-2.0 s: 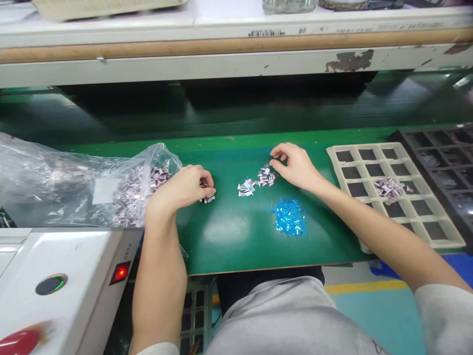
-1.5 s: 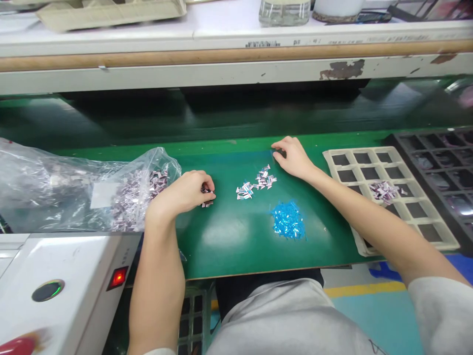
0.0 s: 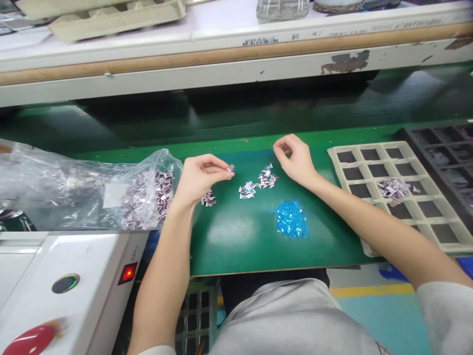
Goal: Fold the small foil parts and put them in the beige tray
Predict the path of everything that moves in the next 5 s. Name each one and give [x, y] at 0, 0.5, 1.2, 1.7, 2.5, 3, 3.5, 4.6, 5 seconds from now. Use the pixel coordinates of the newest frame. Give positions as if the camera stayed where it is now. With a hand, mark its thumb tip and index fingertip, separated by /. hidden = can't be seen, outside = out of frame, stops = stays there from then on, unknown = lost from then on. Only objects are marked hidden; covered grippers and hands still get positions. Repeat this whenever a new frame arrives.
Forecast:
small purple and silver foil part: [231, 168] [251, 169] [254, 169] [255, 170] [257, 173] [263, 171] hidden hidden hidden
small purple and silver foil part: hidden hidden hidden hidden hidden [232, 170] [236, 167] [252, 173] [253, 171]
left hand: [239, 174]/[227, 169] [257, 173]/[249, 170] [255, 167]/[251, 169] [257, 169]/[252, 171] [257, 167]/[255, 171] [230, 171]/[233, 172] [240, 168]/[232, 171] [255, 175]/[250, 176] [257, 176]/[251, 176]
right hand: [275, 148]/[272, 151] [256, 165]/[256, 166] [259, 164]/[255, 164] [258, 165]/[255, 167] [256, 168]/[253, 160] [265, 170]/[264, 166] [275, 151]/[269, 149] [254, 168]/[254, 171] [255, 168]/[251, 167]

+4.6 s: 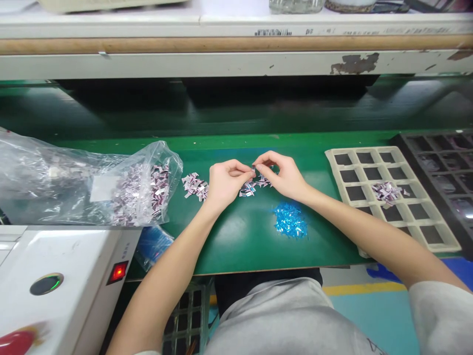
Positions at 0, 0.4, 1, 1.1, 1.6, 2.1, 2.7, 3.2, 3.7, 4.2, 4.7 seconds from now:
small purple and silver foil part: hidden hidden hidden hidden hidden hidden [247, 180] [247, 170] [253, 172] [254, 175] [264, 169]
left hand: [256, 173]/[251, 174] [258, 174]/[252, 174] [208, 187]/[205, 183] [208, 189]/[205, 187] [211, 187]/[214, 188] [216, 186]/[220, 187] [252, 176]/[245, 172] [260, 175]/[243, 168] [256, 174]/[241, 173] [262, 182]/[247, 174] [209, 186]/[204, 183]
right hand: [256, 166]/[256, 169] [257, 166]/[253, 165] [263, 176]/[263, 166] [265, 168]/[264, 160] [276, 151]/[271, 147] [278, 150]/[275, 151] [270, 150]/[269, 153] [258, 162]/[259, 162] [253, 169]/[254, 170] [255, 173]/[250, 164] [267, 169]/[266, 165]

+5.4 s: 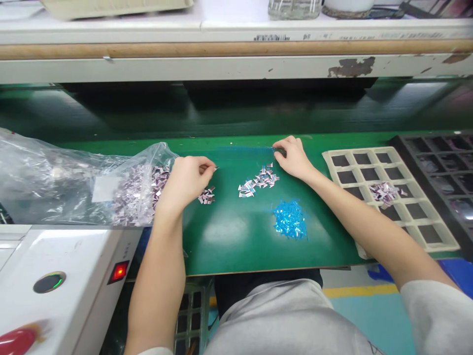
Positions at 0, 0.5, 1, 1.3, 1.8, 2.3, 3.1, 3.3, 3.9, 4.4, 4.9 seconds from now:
small purple and silver foil part: [216, 168] [251, 165] [254, 167] [255, 167] [255, 168] [258, 171] hidden hidden hidden hidden hidden
small purple and silver foil part: hidden hidden hidden hidden hidden hidden [214, 186] [221, 180] [249, 171] [253, 169] [256, 170]
left hand: [214, 170]/[218, 172] [254, 163]/[251, 165] [260, 164]/[255, 168] [261, 165]/[256, 169] [261, 164]/[256, 168] [246, 169]/[244, 170] [216, 191]/[211, 191] [224, 183]/[218, 183] [256, 176]/[243, 170] [258, 173]/[244, 172] [261, 174]/[246, 172]
right hand: [277, 152]/[272, 149] [260, 158]/[260, 159] [256, 164]/[255, 166] [259, 162]/[257, 164] [257, 164]/[256, 168] [260, 172]/[256, 163] [274, 152]/[269, 147] [273, 152]/[269, 150] [258, 160]/[258, 162] [254, 167]/[253, 169] [255, 167]/[252, 160]

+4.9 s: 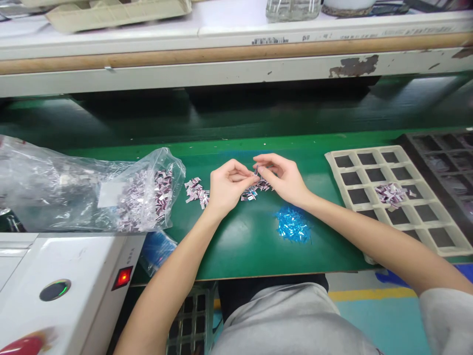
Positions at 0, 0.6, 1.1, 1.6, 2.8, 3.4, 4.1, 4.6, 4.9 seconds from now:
small purple and silver foil part: hidden hidden [227, 186] [248, 175] [256, 178] [262, 176] hidden hidden hidden
left hand: [263, 178]/[248, 176] [219, 195]/[213, 191] [234, 187]/[229, 188] [256, 179]/[246, 177] [259, 181]/[253, 180] [205, 175]/[203, 169] [192, 174]/[202, 172] [220, 180]/[224, 178] [227, 183]/[226, 183]
right hand: [257, 170]/[253, 163] [266, 175]/[262, 174] [274, 155]/[270, 149] [274, 150]/[271, 154] [255, 176]/[250, 169] [261, 176]/[262, 176] [275, 156]/[270, 150] [273, 155]/[269, 153] [274, 153]/[272, 156]

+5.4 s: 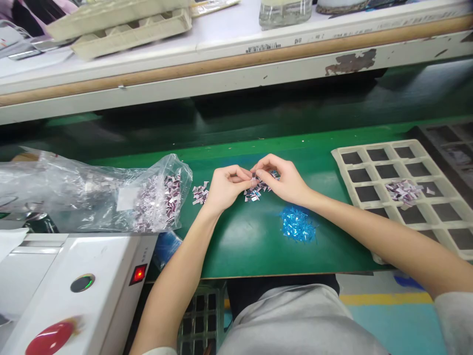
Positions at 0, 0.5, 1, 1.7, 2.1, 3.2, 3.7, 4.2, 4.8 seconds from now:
small purple and silver foil part: [254, 177] [255, 177] [255, 177] [265, 176] [270, 173] hidden hidden hidden hidden
small purple and silver foil part: hidden hidden hidden hidden hidden [245, 173] [257, 177] [258, 174] [264, 176]
left hand: [263, 183]/[249, 184] [263, 183]/[251, 184] [263, 183]/[251, 184] [224, 173]/[221, 169] [206, 184]/[206, 184] [250, 177]/[242, 178] [259, 183]/[254, 183] [260, 184]/[256, 185] [205, 191]/[204, 190]
right hand: [256, 172]/[256, 173] [257, 175]/[256, 177] [257, 175]/[256, 176] [265, 178]/[262, 172] [268, 176]/[268, 173] [277, 152]/[274, 156] [258, 172]/[258, 176] [259, 175]/[253, 170] [267, 178]/[264, 171]

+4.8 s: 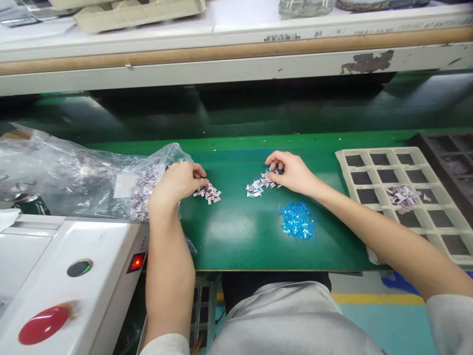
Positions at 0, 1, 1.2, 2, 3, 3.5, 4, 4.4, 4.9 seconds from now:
small purple and silver foil part: hidden [244, 169] [249, 168] [256, 169] [257, 175] [264, 175] [269, 172] hidden hidden
small purple and silver foil part: hidden hidden hidden hidden hidden hidden hidden [220, 179] [237, 173]
left hand: [206, 183]/[206, 182] [250, 169]/[245, 169] [254, 170]/[249, 169] [262, 174]/[250, 175] [259, 182]/[251, 172] [246, 177]/[240, 168] [219, 191]/[214, 191] [227, 181]/[218, 184] [240, 171]/[240, 173]
right hand: [270, 174]/[267, 167] [279, 152]/[274, 149] [279, 152]/[273, 149] [265, 159]/[264, 161] [261, 172]/[254, 177] [265, 175]/[259, 170] [269, 175]/[267, 170] [277, 156]/[274, 155] [279, 154]/[273, 147]

